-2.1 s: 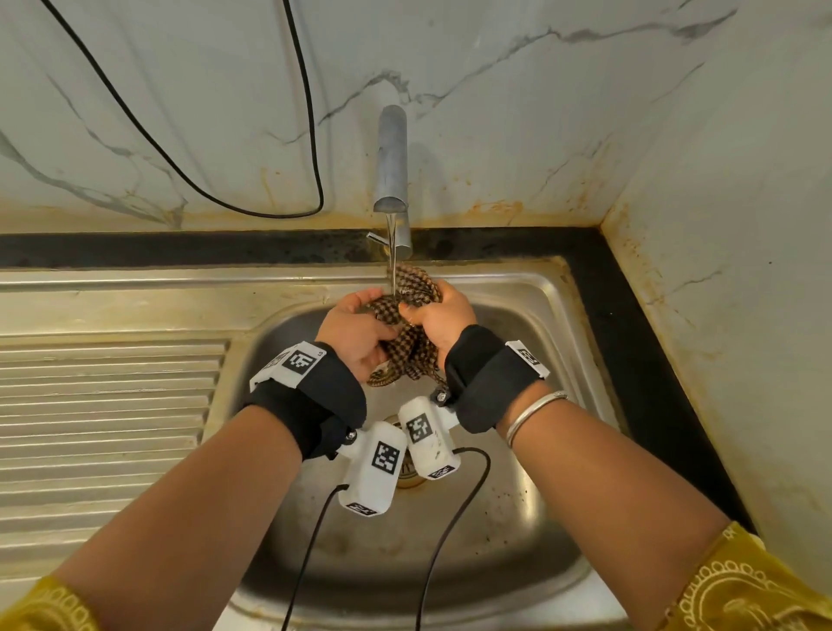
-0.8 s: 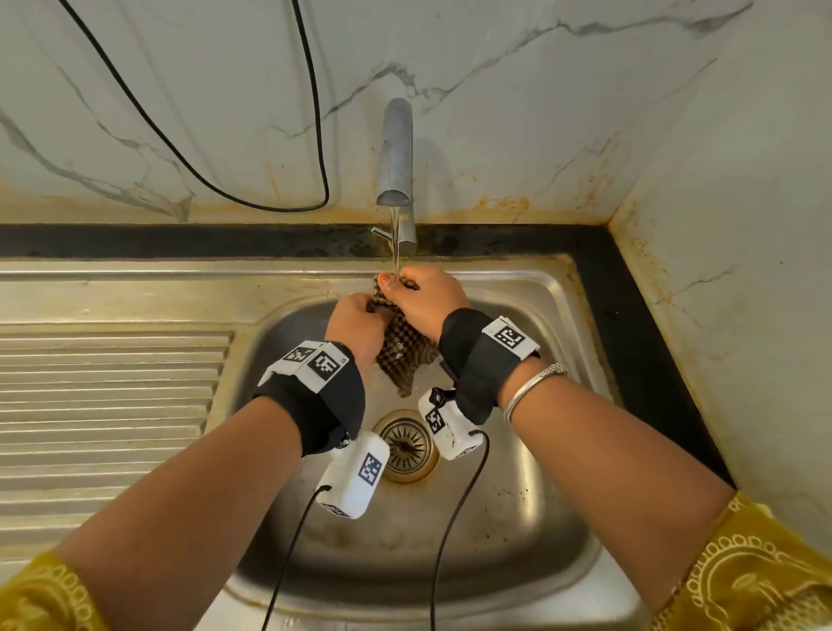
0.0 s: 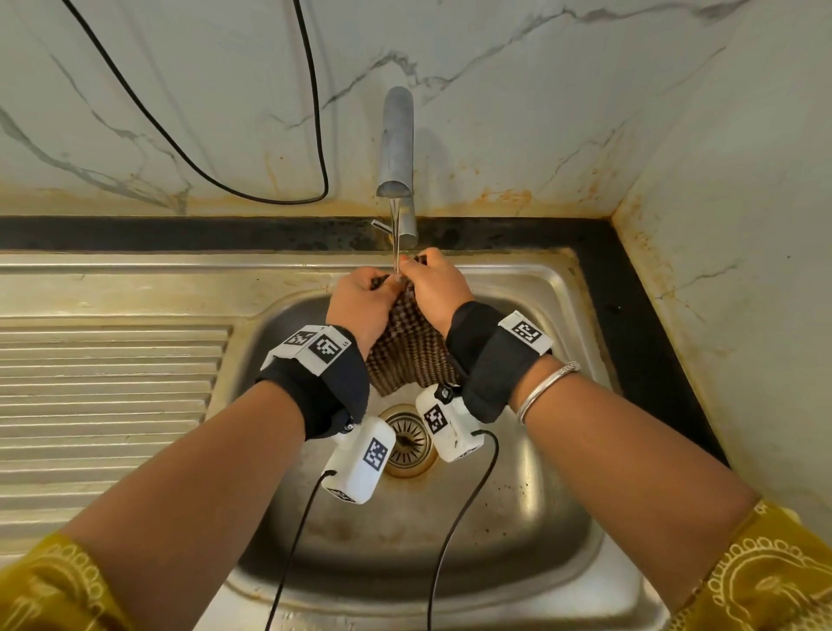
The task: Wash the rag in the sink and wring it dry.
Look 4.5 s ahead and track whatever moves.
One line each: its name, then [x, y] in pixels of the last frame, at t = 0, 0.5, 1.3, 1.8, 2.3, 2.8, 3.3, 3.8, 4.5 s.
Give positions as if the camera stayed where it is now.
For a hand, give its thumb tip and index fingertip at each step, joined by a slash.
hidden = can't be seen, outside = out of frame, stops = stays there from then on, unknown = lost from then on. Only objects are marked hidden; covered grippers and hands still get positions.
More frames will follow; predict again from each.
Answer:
brown checkered rag: [410, 343] [406, 322] [394, 340] [384, 329] [375, 354] [421, 313] [436, 317] [420, 328] [408, 331]
left hand: [403, 274]/[407, 287] [383, 281]/[371, 272] [367, 289]/[383, 294] [308, 306]/[318, 319] [378, 297]/[353, 299] [387, 290]/[370, 312] [396, 279]/[391, 280] [434, 278]/[405, 262] [396, 305]/[387, 295]
right hand: [402, 254]/[401, 271] [387, 276]/[385, 273] [400, 255]/[394, 259] [437, 240]/[438, 248] [386, 284]/[380, 285] [459, 226]/[452, 232] [480, 245]/[474, 233] [406, 264]/[404, 249] [395, 257]/[402, 258]

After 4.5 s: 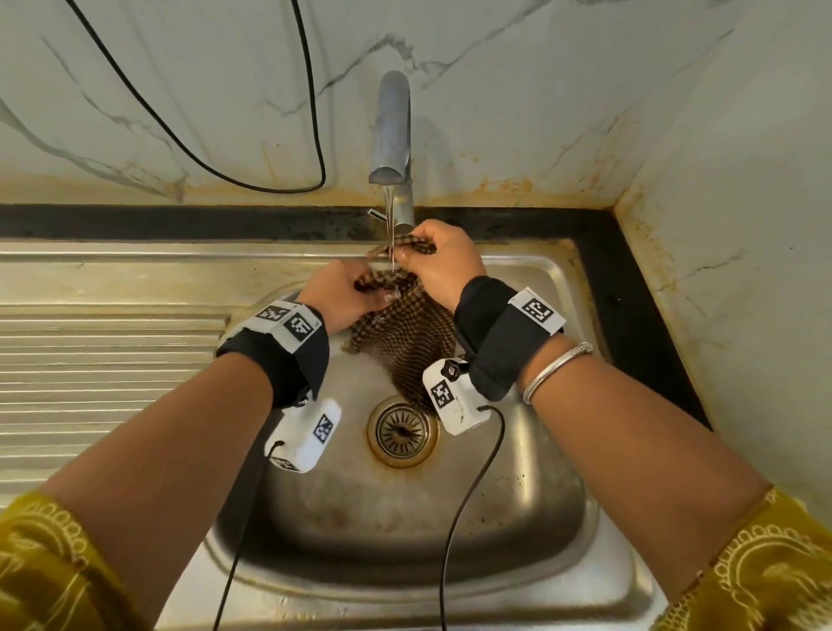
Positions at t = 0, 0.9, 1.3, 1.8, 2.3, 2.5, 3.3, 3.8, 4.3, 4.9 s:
brown checkered rag: [404, 321] [399, 307] [405, 308] [401, 314] [408, 325] [418, 302] [400, 258] [391, 280] [395, 265] [405, 299]
left hand: [393, 295]/[384, 286] [394, 254]/[408, 264] [383, 256]/[392, 264] [378, 263]/[387, 265] [397, 283]/[405, 243] [401, 293]/[389, 236] [409, 259]/[407, 254] [394, 284]/[384, 246] [395, 289]/[383, 278] [407, 292]/[406, 260]
right hand: [391, 247]/[399, 248] [401, 240]/[397, 247] [381, 232]/[381, 245] [379, 270]/[381, 242] [389, 251]/[388, 230] [369, 235]/[381, 237] [415, 229]/[417, 196] [405, 263]/[391, 252] [427, 243]/[421, 245] [407, 296]/[399, 264]

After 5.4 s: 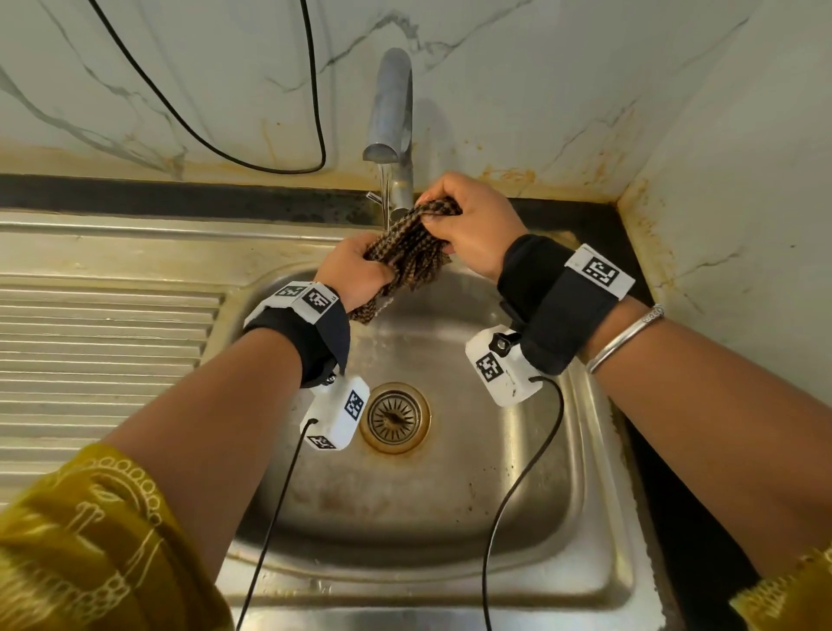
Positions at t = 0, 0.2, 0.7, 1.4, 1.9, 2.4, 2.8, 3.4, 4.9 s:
brown checkered rag: [408, 250] [421, 256] [429, 240] [369, 306] [385, 310] [378, 298] [373, 289] [385, 305] [396, 347]
left hand: [395, 271]/[405, 260] [400, 281]/[401, 265] [393, 282]/[401, 259] [364, 289]/[378, 251] [362, 235]/[365, 220] [357, 203]/[369, 214] [373, 190]/[368, 199] [400, 181]/[421, 180] [424, 384]/[385, 290]
right hand: [422, 216]/[414, 208] [437, 214]/[430, 203] [460, 197]/[455, 183] [363, 266]/[358, 250] [367, 261]/[371, 251] [375, 257]/[372, 248] [386, 272]/[359, 241] [386, 281]/[370, 263] [385, 343]/[411, 298]

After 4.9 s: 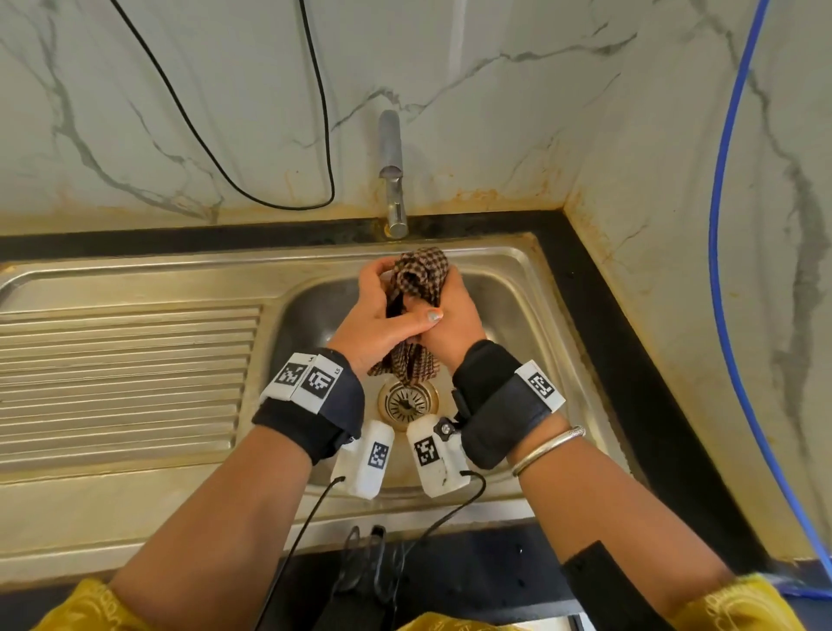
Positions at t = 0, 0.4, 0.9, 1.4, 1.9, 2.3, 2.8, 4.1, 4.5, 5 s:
brown checkered rag: [415, 299] [416, 303] [431, 311] [429, 321] [422, 333] [438, 344] [429, 394] [407, 380] [404, 381] [409, 336]
left hand: [439, 312]/[403, 261] [415, 313]/[410, 295] [461, 351]/[433, 302] [424, 345]/[398, 295] [433, 319]/[415, 273] [406, 372]/[417, 295] [405, 390]/[431, 337] [402, 392]/[404, 385] [394, 414]/[401, 403] [408, 365]/[391, 310]
right hand: [407, 297]/[420, 269] [418, 281]/[434, 255] [441, 276]/[442, 261] [474, 314]/[483, 283] [398, 387]/[432, 289] [414, 371]/[417, 342] [405, 419]/[400, 394] [417, 387]/[412, 382] [411, 381]/[400, 357] [426, 349]/[422, 328]

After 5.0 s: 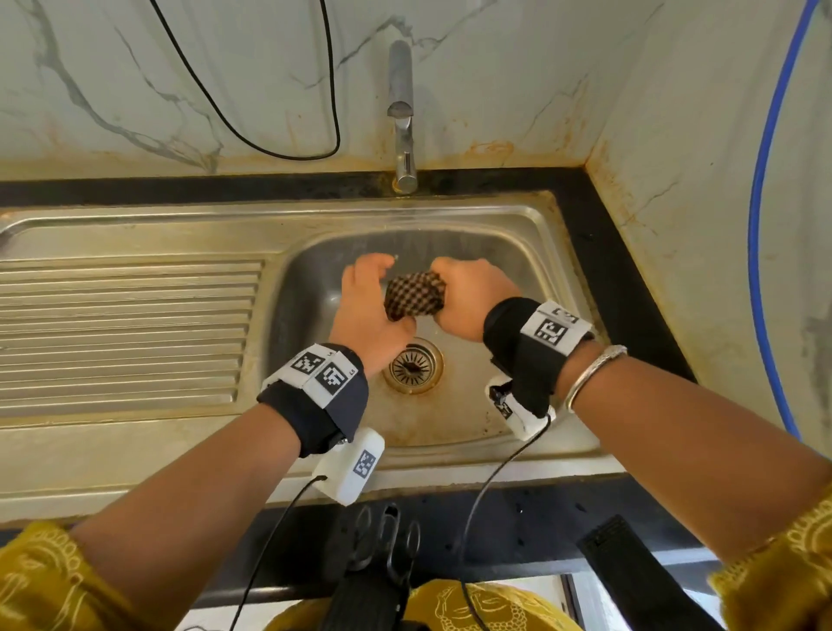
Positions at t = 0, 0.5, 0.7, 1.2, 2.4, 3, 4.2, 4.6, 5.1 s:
brown checkered rag: [415, 294] [429, 323] [429, 328] [412, 337] [421, 277] [446, 304] outside outside outside
left hand: [413, 324]/[396, 265] [413, 315]/[423, 290] [407, 335]/[418, 301] [404, 347]/[409, 340] [413, 278]/[395, 248] [424, 242]/[395, 228] outside outside outside
right hand: [433, 308]/[429, 286] [419, 350]/[426, 343] [418, 358]/[429, 353] [421, 343]/[417, 321] [467, 241]/[466, 251] [453, 241]/[450, 262] [72, 244]/[68, 281] outside outside

